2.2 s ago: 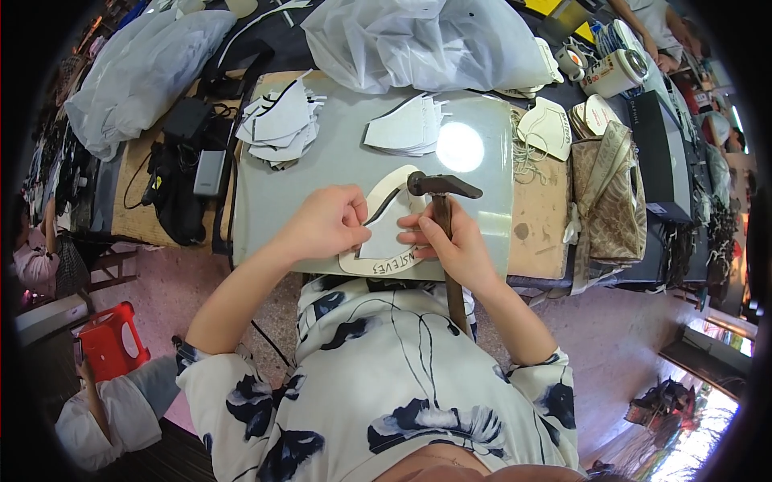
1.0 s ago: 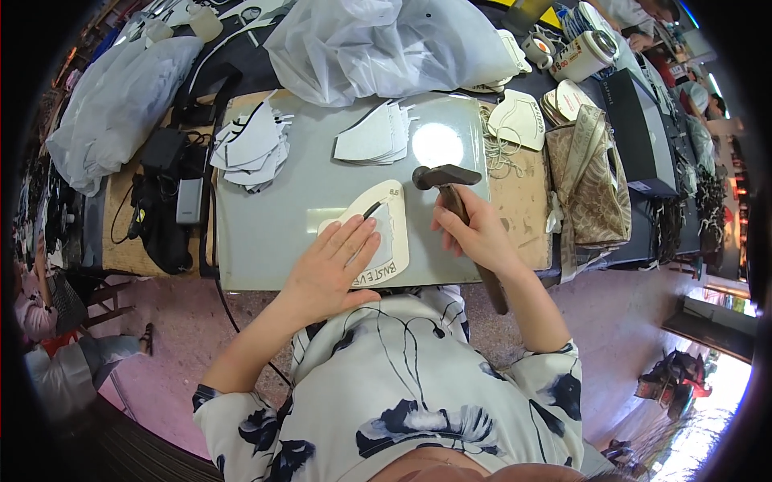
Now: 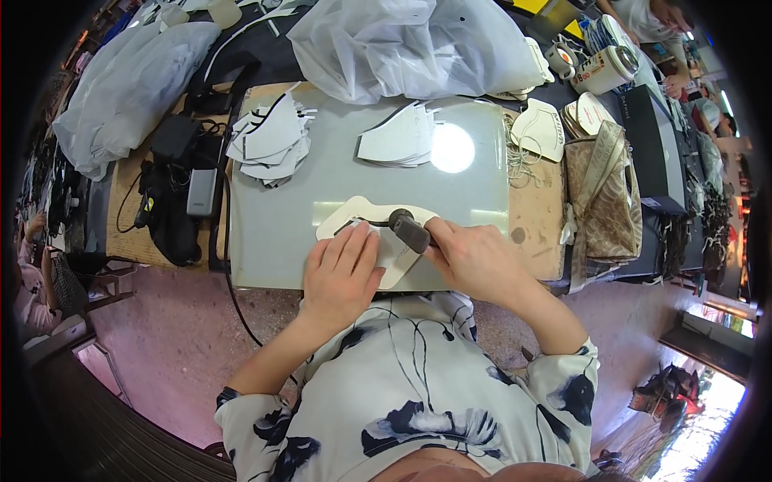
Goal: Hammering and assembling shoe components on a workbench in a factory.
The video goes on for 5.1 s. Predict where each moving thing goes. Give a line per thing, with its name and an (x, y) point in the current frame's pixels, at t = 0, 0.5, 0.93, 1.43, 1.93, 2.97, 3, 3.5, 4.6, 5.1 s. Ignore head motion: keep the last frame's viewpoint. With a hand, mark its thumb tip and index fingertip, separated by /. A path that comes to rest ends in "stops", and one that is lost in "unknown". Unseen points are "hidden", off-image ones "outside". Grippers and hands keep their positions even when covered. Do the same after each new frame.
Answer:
hammer with wooden handle: (417, 236) (417, 237) (415, 238) (414, 238) (409, 240) (403, 241) stops
white shoe piece with black edge: (381, 247) (374, 248) (372, 246) (372, 246) (368, 246) (361, 244) stops
left hand: (367, 266)/(370, 236) (349, 224)/(344, 218) (352, 223)/(349, 220) (354, 227)/(344, 224) (348, 220)/(343, 216) (344, 214)/(335, 216) (344, 215)/(335, 218) (347, 208)/(334, 215) (347, 215)/(342, 204) (349, 214)/(343, 198)

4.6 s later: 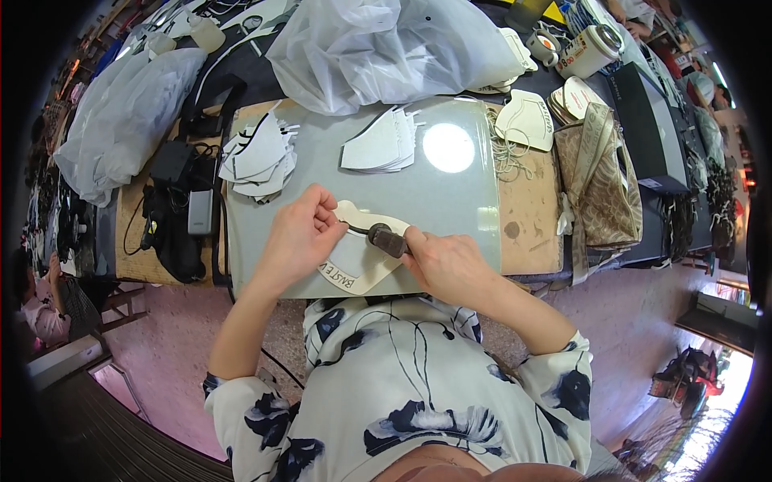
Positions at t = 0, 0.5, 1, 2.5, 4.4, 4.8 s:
hammer with wooden handle: (394, 245) (394, 243) (400, 241) (436, 218) stops
cream template with handwritten lettering: (359, 248) (359, 248) (359, 248) (389, 244) (400, 245) (400, 246)
white shoe piece with black edge: (353, 252) (355, 252) (355, 250) (391, 245) (401, 247) (401, 248)
left hand: (338, 223)/(332, 213) (341, 222)/(333, 207) (337, 221)/(320, 218) (388, 225)/(384, 219) (396, 243)/(402, 222) (389, 240)/(391, 226)
right hand: (407, 258)/(418, 244) (405, 256)/(418, 244) (403, 254)/(421, 244) (434, 234)/(459, 229) (434, 232)/(453, 221) (430, 231)/(455, 224)

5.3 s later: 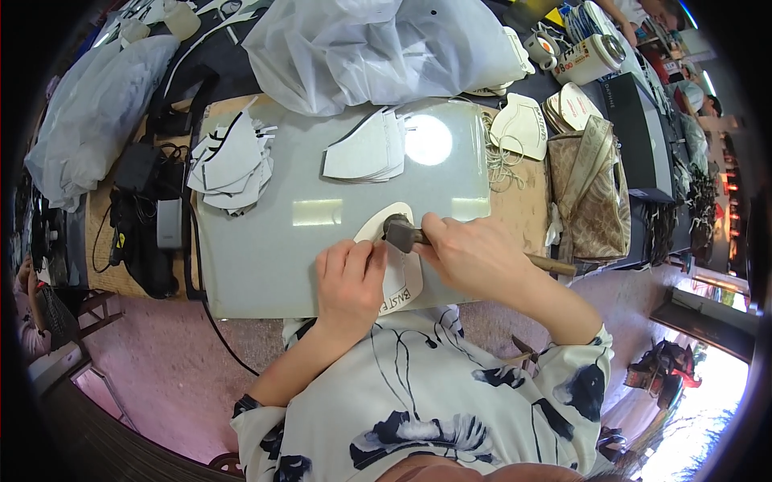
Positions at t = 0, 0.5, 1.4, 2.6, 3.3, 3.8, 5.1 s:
hammer with wooden handle: (415, 236) (416, 232) (415, 232) (404, 251) (401, 257) (398, 258) (393, 263)
left hand: (378, 258)/(382, 245) (372, 263)/(376, 250) (368, 267)/(372, 255) (372, 271)/(370, 261) (361, 277)/(364, 265) (363, 278)/(365, 265) (354, 292)/(352, 281)
right hand: (415, 251)/(443, 239) (415, 248)/(443, 240) (417, 247)/(440, 237) (404, 261)/(432, 250) (402, 264)/(429, 251) (402, 272)/(427, 260) (404, 272)/(420, 255)

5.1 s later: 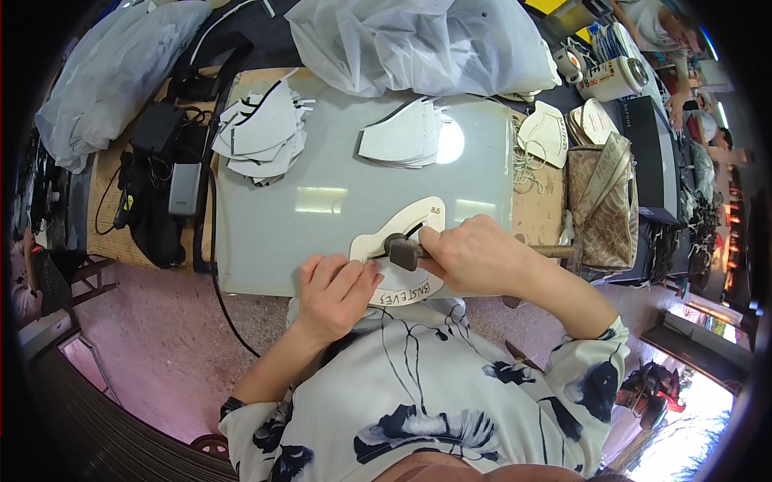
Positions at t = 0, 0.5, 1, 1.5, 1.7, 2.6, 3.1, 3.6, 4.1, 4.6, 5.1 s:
hammer with wooden handle: (415, 253) (405, 261) (385, 260) (408, 254) (407, 256) (442, 226) (452, 216) (452, 225) (467, 224) (457, 219) (453, 224)
left hand: (372, 279)/(372, 267) (373, 279)/(368, 269) (366, 284)/(357, 276) (372, 288)/(365, 281) (373, 288)/(366, 280) (367, 282)/(364, 275) (373, 285)/(371, 274) (375, 282)/(377, 266) (368, 280)/(368, 270) (400, 241)/(395, 238) (396, 242)/(391, 238)
right hand: (425, 263)/(443, 247) (411, 271)/(433, 255) (393, 271)/(410, 257) (408, 272)/(426, 263) (408, 270)/(424, 262) (431, 237)/(436, 234) (445, 228)/(463, 228) (444, 240)/(467, 239) (456, 239)/(473, 234) (449, 228)/(447, 224) (448, 234)/(450, 236)

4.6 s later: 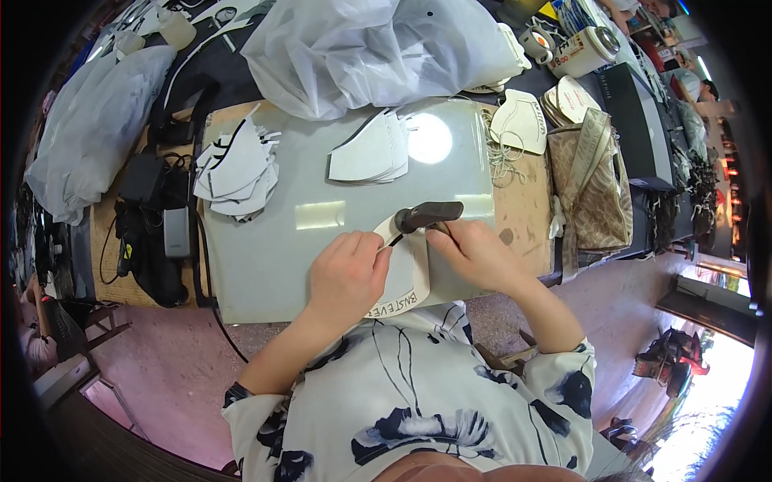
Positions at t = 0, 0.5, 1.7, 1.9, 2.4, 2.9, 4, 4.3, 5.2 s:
hammer with wooden handle: (437, 223) (434, 228) (427, 219) (422, 219) (425, 220) (420, 239) (434, 221) (425, 246) (397, 251)
cream template with handwritten lettering: (391, 269) (391, 269) (380, 268) (377, 268) (377, 264) stops
white shoe piece with black edge: (394, 270) (393, 270) (382, 273) (382, 270) (382, 264) (382, 265) (382, 265) (381, 268) (373, 270)
left hand: (384, 253)/(378, 251) (380, 255)/(375, 251) (378, 256)/(376, 253) (382, 263)/(384, 261) (370, 267)/(374, 251) (376, 275)/(384, 249) (372, 279)/(384, 247) (374, 275)/(384, 246) (354, 302)/(351, 288)
right hand: (429, 234)/(428, 229) (429, 239)/(434, 240) (412, 222)/(410, 230) (411, 226)/(412, 232) (412, 229)/(415, 235) (412, 257)/(407, 249) (433, 245)/(450, 229) (426, 252)/(452, 240) (407, 258)/(434, 247)

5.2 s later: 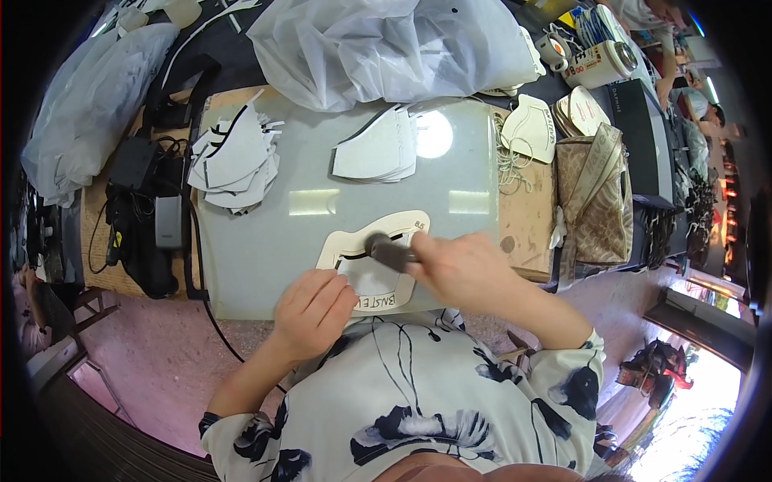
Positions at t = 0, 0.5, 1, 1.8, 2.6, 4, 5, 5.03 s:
hammer with wooden handle: (398, 254) (366, 253) (429, 231) (427, 211) (428, 207) (430, 208) (423, 204) (425, 200)
white shoe piece with black edge: (372, 271) (366, 274) (370, 266) (379, 256) (365, 259) (359, 258) hidden hidden
left hand: (349, 303)/(348, 289) (351, 296)/(343, 287) (346, 291)/(347, 282) (392, 266)/(365, 253) (383, 261)/(371, 259) (376, 249)/(366, 260) (195, 107)/(175, 131) (209, 92)/(188, 113)
right hand: (408, 263)/(435, 252) (372, 267)/(402, 254) (426, 246)/(450, 242) (414, 212)/(418, 227) (416, 212)/(417, 224) (417, 208)/(412, 216) (407, 205)/(396, 211) (412, 202)/(401, 211)

